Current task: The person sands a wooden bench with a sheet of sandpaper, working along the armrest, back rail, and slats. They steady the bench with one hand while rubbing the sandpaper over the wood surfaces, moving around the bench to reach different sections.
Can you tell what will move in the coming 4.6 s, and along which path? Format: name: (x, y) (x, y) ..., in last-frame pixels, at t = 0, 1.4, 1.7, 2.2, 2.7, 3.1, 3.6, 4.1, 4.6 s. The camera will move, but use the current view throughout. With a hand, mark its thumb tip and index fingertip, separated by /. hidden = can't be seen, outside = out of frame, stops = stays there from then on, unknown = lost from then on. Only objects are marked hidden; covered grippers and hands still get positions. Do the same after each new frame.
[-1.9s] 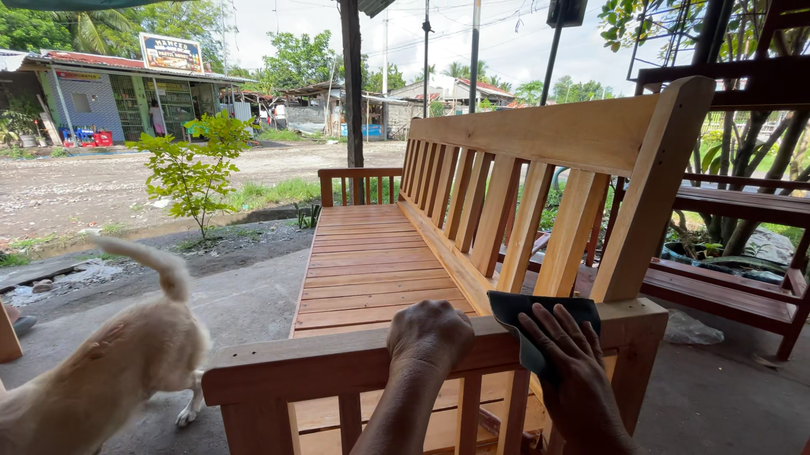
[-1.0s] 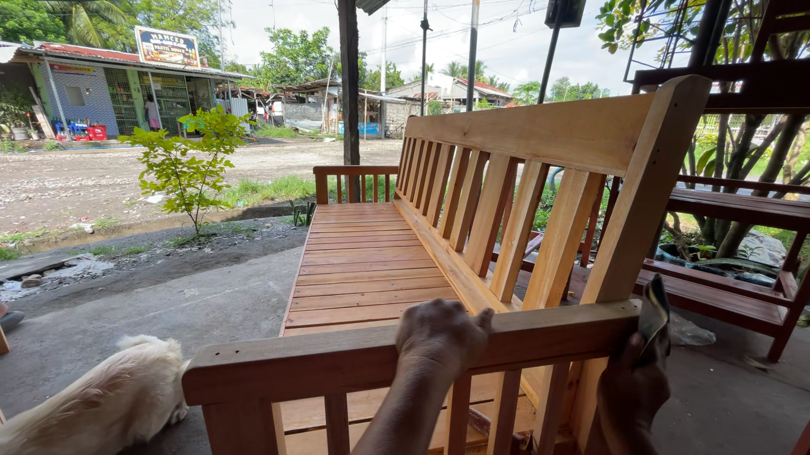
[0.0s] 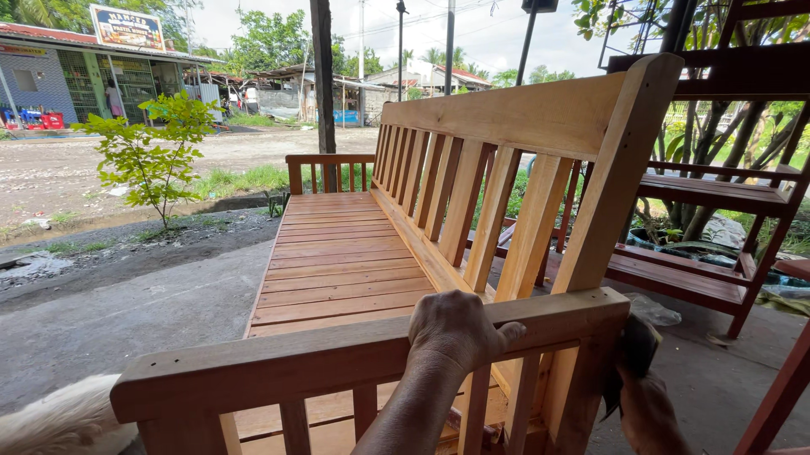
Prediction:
dark sheet of sandpaper: (635, 349) (609, 285) (596, 290) (579, 321) (609, 309) (592, 338) (582, 312) (641, 337) (594, 326)
left hand: (529, 335)/(466, 337) (533, 337)/(473, 344) (534, 338)/(476, 339) (529, 331)/(471, 336) (531, 326)/(469, 331) (533, 329)/(471, 332) (536, 331)/(473, 335) (537, 334)/(475, 338) (531, 314)/(475, 341)
right hand: (621, 344)/(611, 360) (616, 303)/(623, 307) (605, 311)/(612, 306) (576, 344)/(567, 293) (592, 320)/(616, 295) (567, 349)/(599, 322) (554, 345)/(575, 308) (627, 341)/(612, 341) (576, 348)/(594, 317)

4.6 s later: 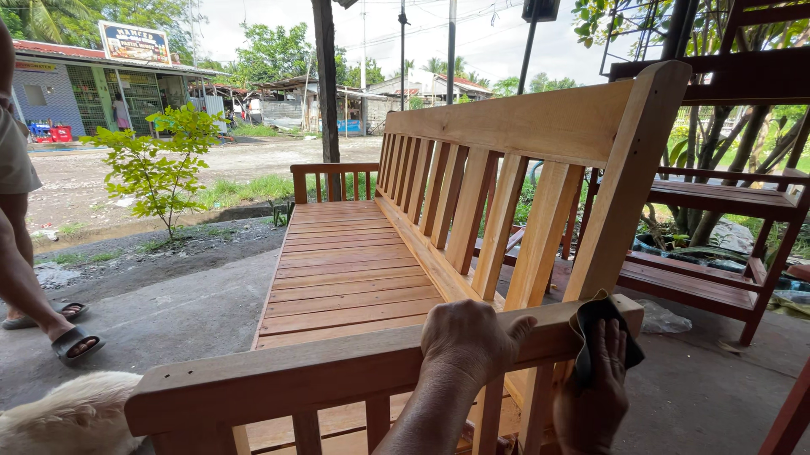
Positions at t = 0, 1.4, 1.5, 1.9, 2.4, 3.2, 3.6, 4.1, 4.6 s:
dark sheet of sandpaper: (601, 334) (622, 328) (623, 323) (615, 328) (552, 348) (567, 337) (589, 325) (552, 332) (548, 327)
left hand: (537, 322)/(481, 350) (501, 303)/(485, 335) (503, 301)/(485, 336) (506, 300)/(486, 336) (498, 302)/(486, 330) (501, 308)/(492, 327) (426, 308)/(404, 352) (414, 310)/(409, 335) (420, 314)/(414, 340)
right hand: (583, 356)/(601, 325) (589, 347)/(642, 321) (601, 336)/(639, 312) (593, 343)/(621, 320) (551, 368)/(552, 326) (559, 363)/(566, 316) (563, 342)/(586, 312) (530, 360)/(545, 316) (517, 353)/(534, 306)

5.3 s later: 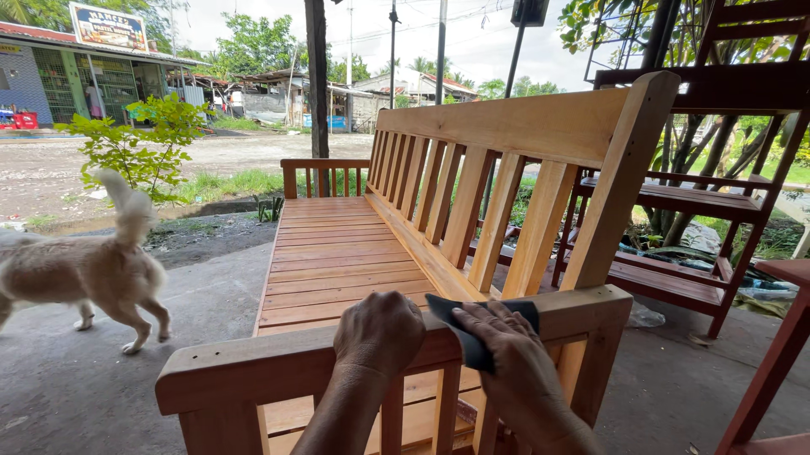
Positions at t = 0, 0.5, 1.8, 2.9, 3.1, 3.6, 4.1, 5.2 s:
dark sheet of sandpaper: (478, 326) (511, 322) outside (591, 421) (599, 393) (588, 402) (586, 440) (601, 445)
left hand: (411, 303)/(408, 328) (406, 300)/(400, 332) (544, 416)/(487, 374) (512, 377)/(488, 370) (509, 373)/(482, 359) (535, 445)/(547, 405) (548, 434)/(543, 383) (547, 432)/(556, 386)
right hand: (482, 357)/(470, 311) (492, 354)/(503, 316) (587, 423)/(568, 423) (593, 396)/(570, 393) (597, 388)/(584, 379) (585, 403)/(567, 384) (585, 430)/(559, 422) (602, 430)/(571, 430)

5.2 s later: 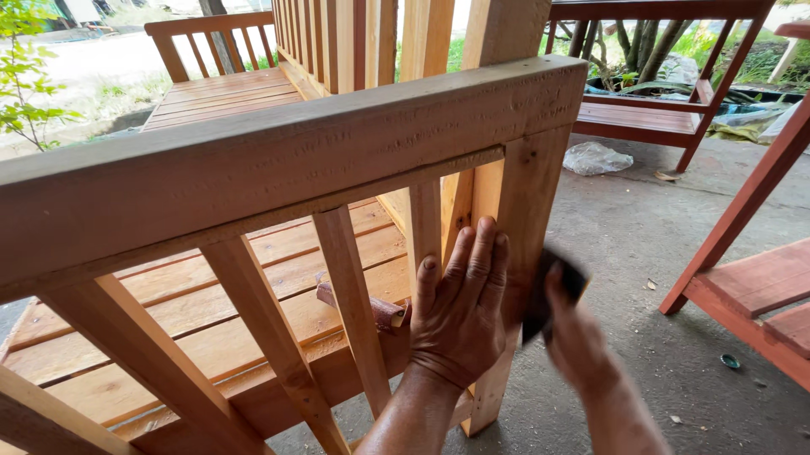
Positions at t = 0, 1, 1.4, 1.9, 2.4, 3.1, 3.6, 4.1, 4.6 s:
dark sheet of sandpaper: (554, 288) (595, 197) (580, 227) (610, 101) (623, 125) (609, 111) (627, 144) (631, 130) (617, 98)
left hand: (486, 287)/(495, 233) (492, 288)/(496, 237) (493, 294)/(499, 240) (505, 296)/(507, 244) (510, 296)/(510, 244) (535, 267)/(550, 204) (536, 256)/(548, 195) stops
right hand: (556, 273)/(525, 279) (610, 200)/(572, 188) (598, 197)/(565, 211) (620, 84)/(594, 90) (646, 96)/(616, 90) (627, 97)/(601, 100) (643, 107)/(615, 100) (634, 101)/(613, 97) (627, 84)/(605, 85)

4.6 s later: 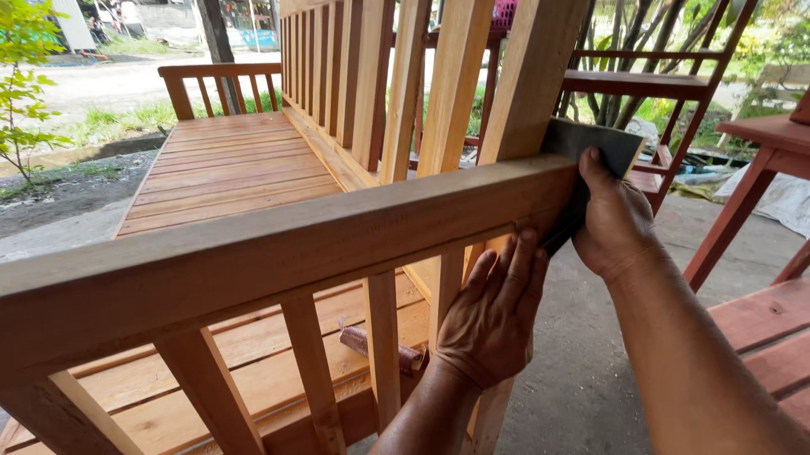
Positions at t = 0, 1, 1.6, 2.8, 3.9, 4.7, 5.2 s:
dark sheet of sandpaper: (586, 171) (598, 188) (586, 165) (526, 354) (511, 418) (504, 454) (505, 444)
left hand: (523, 306)/(535, 250) (518, 306)/(534, 250) (518, 306)/(535, 248) (497, 344)/(505, 293) (512, 344)/(515, 304) (510, 344)/(518, 312) (511, 349)/(520, 314)
right hand: (593, 162)/(576, 158) (605, 161)/(585, 154) (587, 148)/(571, 150) (527, 307)/(500, 328) (516, 386)/(499, 388) (514, 433)/(500, 437) (502, 407)/(487, 411)

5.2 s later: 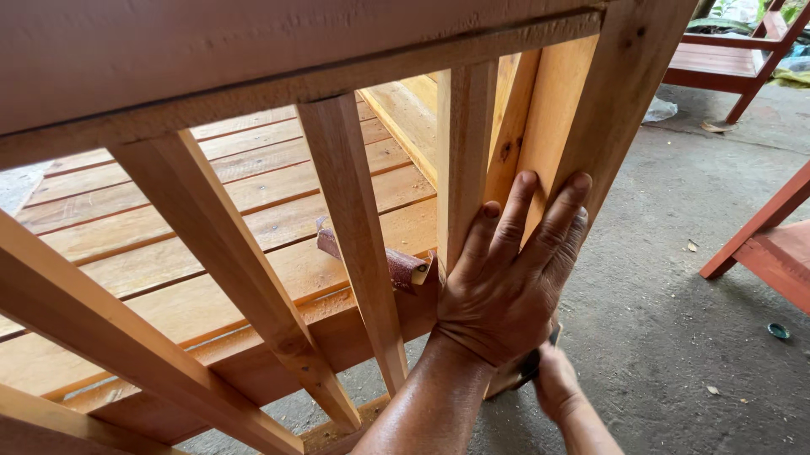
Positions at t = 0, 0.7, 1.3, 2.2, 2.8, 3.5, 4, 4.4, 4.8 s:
dark sheet of sandpaper: (537, 355) (546, 347) (556, 349) (595, 263) (621, 147) (568, 235) (590, 207) (578, 244) (576, 240)
left hand: (561, 250)/(576, 206) (564, 252)/(577, 209) (573, 256)/(581, 211) (570, 266)/(579, 210) (533, 276)/(556, 209) (520, 206)/(534, 127) (543, 204)/(550, 113) (538, 205)/(547, 111) (535, 208)/(546, 117)
right hand: (536, 320)/(518, 323) (540, 322)/(521, 332) (541, 326)/(526, 325) (591, 266)/(575, 245) (576, 206)/(618, 154) (508, 254)/(556, 205) (507, 238)/(545, 182) (500, 271)/(535, 219) (511, 259)/(532, 210)

